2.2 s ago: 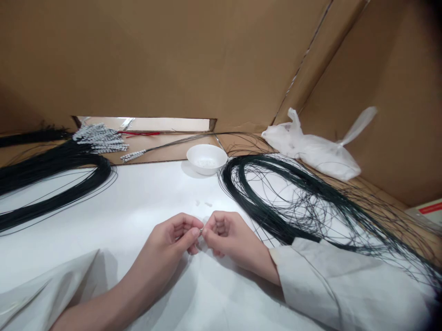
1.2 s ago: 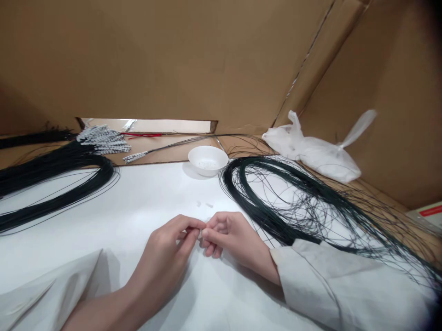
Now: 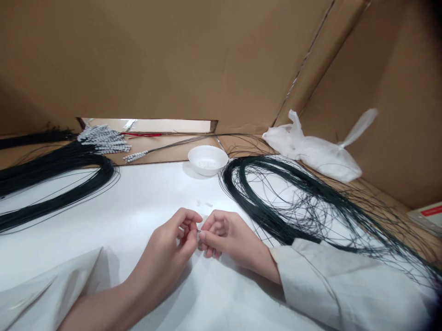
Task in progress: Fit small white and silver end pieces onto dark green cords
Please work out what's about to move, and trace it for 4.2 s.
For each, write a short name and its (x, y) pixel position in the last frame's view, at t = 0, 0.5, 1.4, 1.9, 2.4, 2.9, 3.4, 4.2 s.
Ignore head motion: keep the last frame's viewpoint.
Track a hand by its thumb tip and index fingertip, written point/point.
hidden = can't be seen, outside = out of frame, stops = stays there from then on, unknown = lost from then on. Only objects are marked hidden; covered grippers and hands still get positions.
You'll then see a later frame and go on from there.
left hand: (197, 230)/(201, 225) (198, 231)/(204, 231) (175, 202)/(179, 199) (194, 220)/(195, 226) (201, 226)/(204, 228) (199, 225)/(204, 227) (200, 225)/(207, 224) (201, 227)/(206, 229)

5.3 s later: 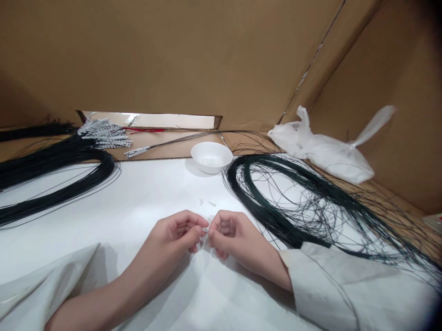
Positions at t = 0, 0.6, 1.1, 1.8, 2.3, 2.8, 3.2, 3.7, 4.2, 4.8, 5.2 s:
dark green cord: (209, 232) (209, 232) (209, 231) (209, 231) (208, 231) (206, 233) (206, 235) (208, 225) (207, 226) (212, 226) (214, 223)
small white and silver end piece: (206, 230) (205, 231) (206, 230) (206, 231) hidden hidden hidden hidden hidden (209, 222) (212, 222)
left hand: (204, 227)/(209, 231) (205, 225)/(209, 231) (206, 227)/(210, 232) (207, 228)/(209, 234) (204, 228)/(209, 234) (200, 228)/(205, 225) (200, 236)/(203, 240) (193, 198)/(202, 196) (198, 197)/(202, 204) (212, 222)/(212, 223) (212, 221)/(217, 221)
right hand: (210, 237)/(211, 238) (211, 239)/(212, 239) (210, 238)/(213, 240) (208, 236)/(212, 237) (207, 235)/(211, 237) (204, 233)/(209, 234) (209, 241)/(208, 241) (208, 228)/(211, 232) (209, 228)/(211, 231) (215, 232)/(216, 231) (216, 233)/(218, 232)

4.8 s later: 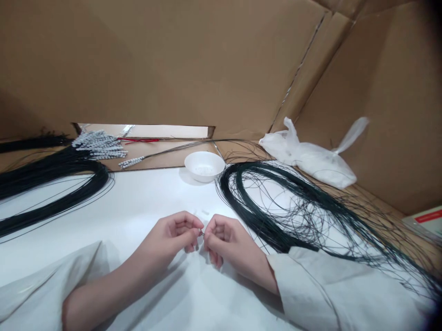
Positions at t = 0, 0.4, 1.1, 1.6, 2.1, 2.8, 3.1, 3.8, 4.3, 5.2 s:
left hand: (204, 231)/(204, 231) (204, 229)/(209, 229) (204, 231)/(206, 232) (206, 230)/(207, 233) (197, 233)/(205, 232) (197, 240)/(206, 237) (198, 237)/(205, 241) (198, 239)/(205, 242) (182, 207)/(186, 203) (196, 229)/(197, 230)
right hand: (207, 241)/(208, 240) (208, 241)/(209, 240) (207, 240)/(211, 240) (206, 239)/(210, 240) (201, 235)/(207, 240) (200, 237)/(202, 241) (205, 246)/(206, 241) (210, 248)/(202, 245) (208, 232)/(210, 236) (206, 242)/(208, 244)

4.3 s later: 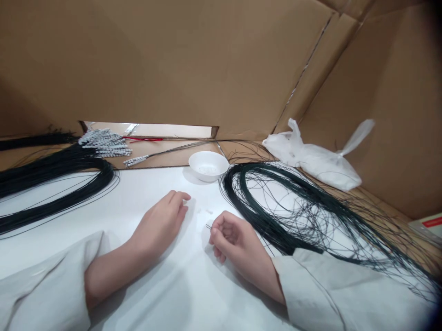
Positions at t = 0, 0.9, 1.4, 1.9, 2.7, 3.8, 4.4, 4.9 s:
dark green cord: (210, 227) (207, 237) (209, 234) (208, 234) (208, 234) (208, 235) (207, 234) (204, 237)
left hand: (185, 206)/(189, 202) (200, 227)/(201, 229) (202, 230)/(208, 230) (202, 232)/(208, 233) (203, 231)/(207, 234) (204, 231)/(208, 237) (204, 233)/(209, 236) (201, 234)/(205, 227)
right hand: (212, 231)/(214, 235) (210, 241)/(212, 243) (210, 240)/(213, 245) (210, 240)/(212, 245) (212, 241)/(213, 244) (210, 241)/(212, 244) (208, 240)/(210, 244) (203, 238)/(205, 237)

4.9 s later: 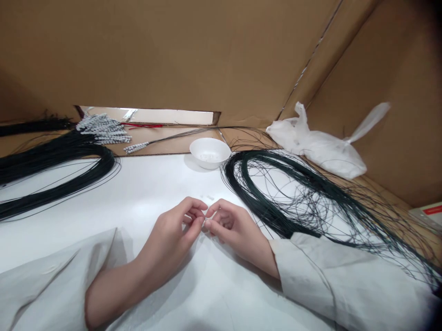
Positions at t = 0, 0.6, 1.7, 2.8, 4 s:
right hand: (205, 222)/(207, 221) (211, 224)/(210, 224) (213, 218)/(215, 220) (214, 222)/(214, 224) (214, 222)/(216, 224)

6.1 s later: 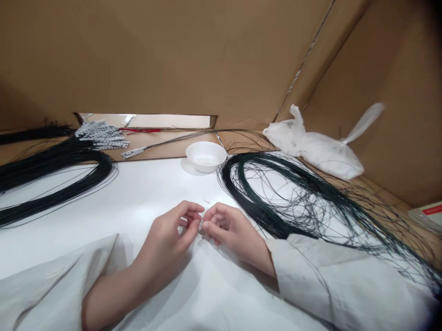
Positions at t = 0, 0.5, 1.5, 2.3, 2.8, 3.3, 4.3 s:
dark green cord: (204, 222) (207, 223) (203, 221) (203, 221) (203, 221) (203, 221) (219, 198)
left hand: (200, 221)/(204, 213) (199, 220)/(205, 204) (146, 144)/(143, 145) (141, 141)/(139, 143) (128, 130)/(132, 134) (130, 130)/(134, 134) (144, 147)/(150, 146)
right hand: (202, 224)/(204, 223) (211, 230)/(209, 223) (208, 226)/(208, 224) (207, 227)/(209, 224) (208, 227)/(209, 225) (208, 227)/(208, 226) (220, 201)/(224, 203)

